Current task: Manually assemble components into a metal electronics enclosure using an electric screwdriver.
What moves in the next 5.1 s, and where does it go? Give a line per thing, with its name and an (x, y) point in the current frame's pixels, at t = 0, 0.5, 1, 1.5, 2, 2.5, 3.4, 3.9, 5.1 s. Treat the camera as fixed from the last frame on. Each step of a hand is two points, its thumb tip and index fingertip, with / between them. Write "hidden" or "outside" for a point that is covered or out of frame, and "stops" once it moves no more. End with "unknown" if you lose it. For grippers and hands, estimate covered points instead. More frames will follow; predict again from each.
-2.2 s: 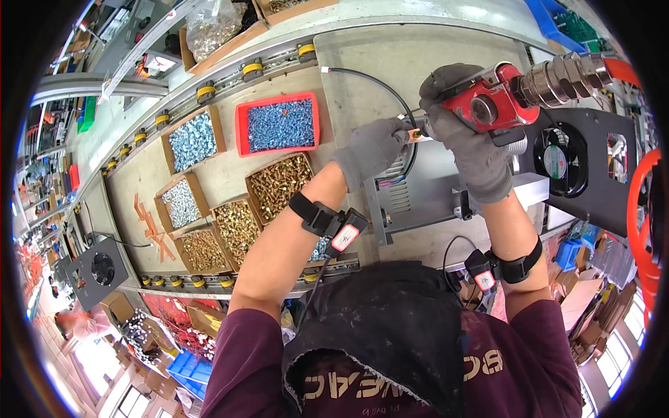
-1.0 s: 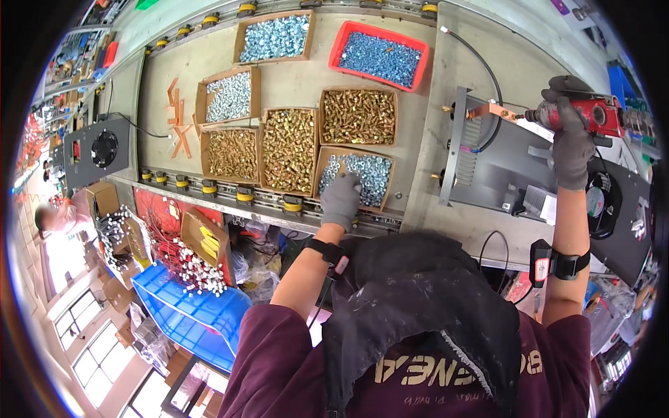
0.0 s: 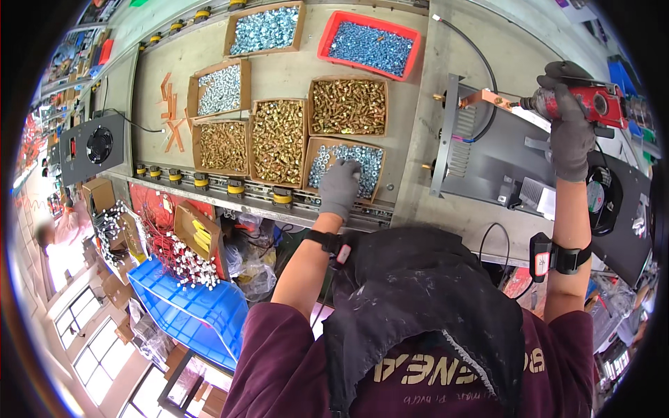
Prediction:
red pneumatic impact wrench: (585, 104) (586, 107) (590, 117) (588, 118) (584, 121) (584, 111) (584, 119) (579, 119) (573, 107)
left hand: (357, 175)/(357, 166) (367, 159)/(371, 146) (489, 111)/(494, 117) (487, 109)/(500, 113) (488, 110)/(501, 109) (359, 169)/(352, 165) (475, 135)/(478, 130) (492, 111)/(487, 107) (485, 117)/(487, 104)
right hand: (559, 86)/(557, 67) (554, 90)/(554, 69) (558, 99)/(561, 73) (552, 102)/(560, 75) (539, 102)/(548, 78) (550, 90)/(555, 75) (555, 102)/(561, 76) (540, 100)/(548, 74) (535, 83)/(539, 70)

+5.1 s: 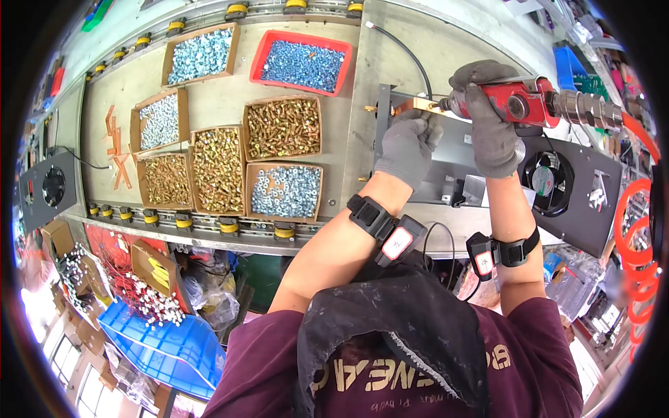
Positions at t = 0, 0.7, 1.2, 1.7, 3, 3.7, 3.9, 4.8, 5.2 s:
red pneumatic impact wrench: (510, 103) (511, 87) (499, 264) (487, 284) hidden hidden hidden hidden hidden
dark metal enclosure with fan: (481, 167) (481, 167) (481, 167) (481, 167) (466, 156) (444, 150) (443, 146) (478, 171) (483, 141)
left hand: (419, 123)/(421, 109) (260, 197)/(269, 187) (233, 178)/(221, 168) (352, 133)/(337, 106) (370, 150)/(341, 111) (356, 145)/(348, 129) (357, 144)/(348, 129) (362, 149)/(360, 124) (371, 106)/(355, 70)
right hand: (468, 85)/(472, 71) (478, 73)/(471, 59) (480, 262)/(487, 244) (482, 285)/(495, 283) unknown

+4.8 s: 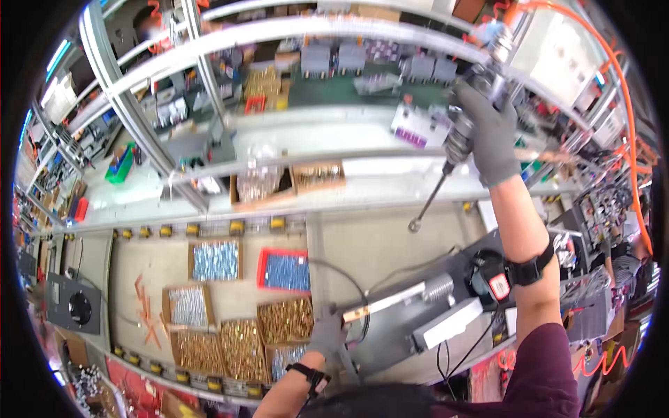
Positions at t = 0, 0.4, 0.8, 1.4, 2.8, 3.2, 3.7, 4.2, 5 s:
dark metal enclosure with fan: (429, 311) (424, 292) (436, 284) (428, 309) (359, 312) stops
long-shaft pneumatic screwdriver: (465, 131) (419, 54) (389, 128) (389, 128) hidden hidden hidden hidden hidden
left hand: (347, 325)/(341, 308) (345, 294)/(327, 272) (338, 279)/(325, 259) (434, 402)/(438, 367) outside unknown
right hand: (461, 91)/(462, 84) (385, 13)/(418, 12) (476, 103)/(475, 89) (498, 365)/(497, 356) outside outside outside unknown

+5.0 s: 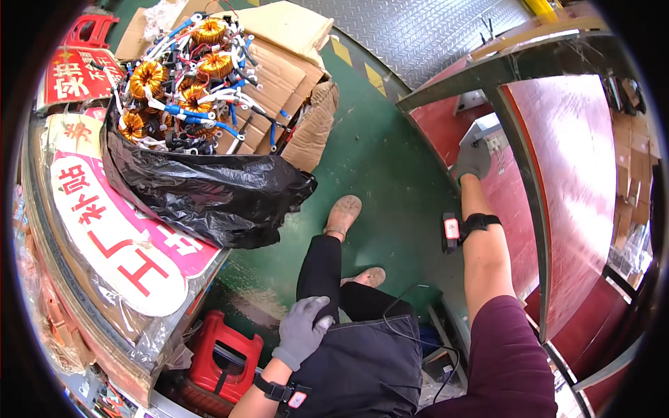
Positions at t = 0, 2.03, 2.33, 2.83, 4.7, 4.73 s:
aluminum heatsink plate with electronics: (483, 131) outside hidden hidden outside outside
right hand: (468, 143)/(473, 146) outside outside unknown

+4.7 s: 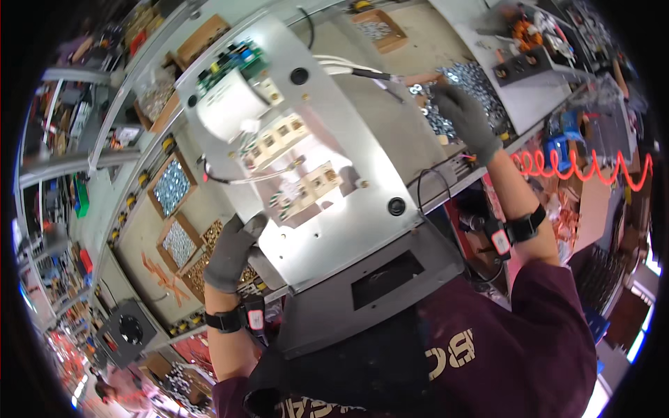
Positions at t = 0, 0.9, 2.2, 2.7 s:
aluminum heatsink plate with electronics: (293, 157) (288, 156) (306, 160) (295, 161)
black fan cable with red tip: (432, 172) (439, 128) (419, 207) (418, 211)
left hand: (262, 219)/(264, 215) (248, 219)/(253, 219) (350, 232)/(347, 215) (345, 228)/(347, 214)
right hand: (434, 103)/(433, 94) (507, 86)/(498, 84) (395, 206)/(382, 206) (390, 217)/(369, 216)

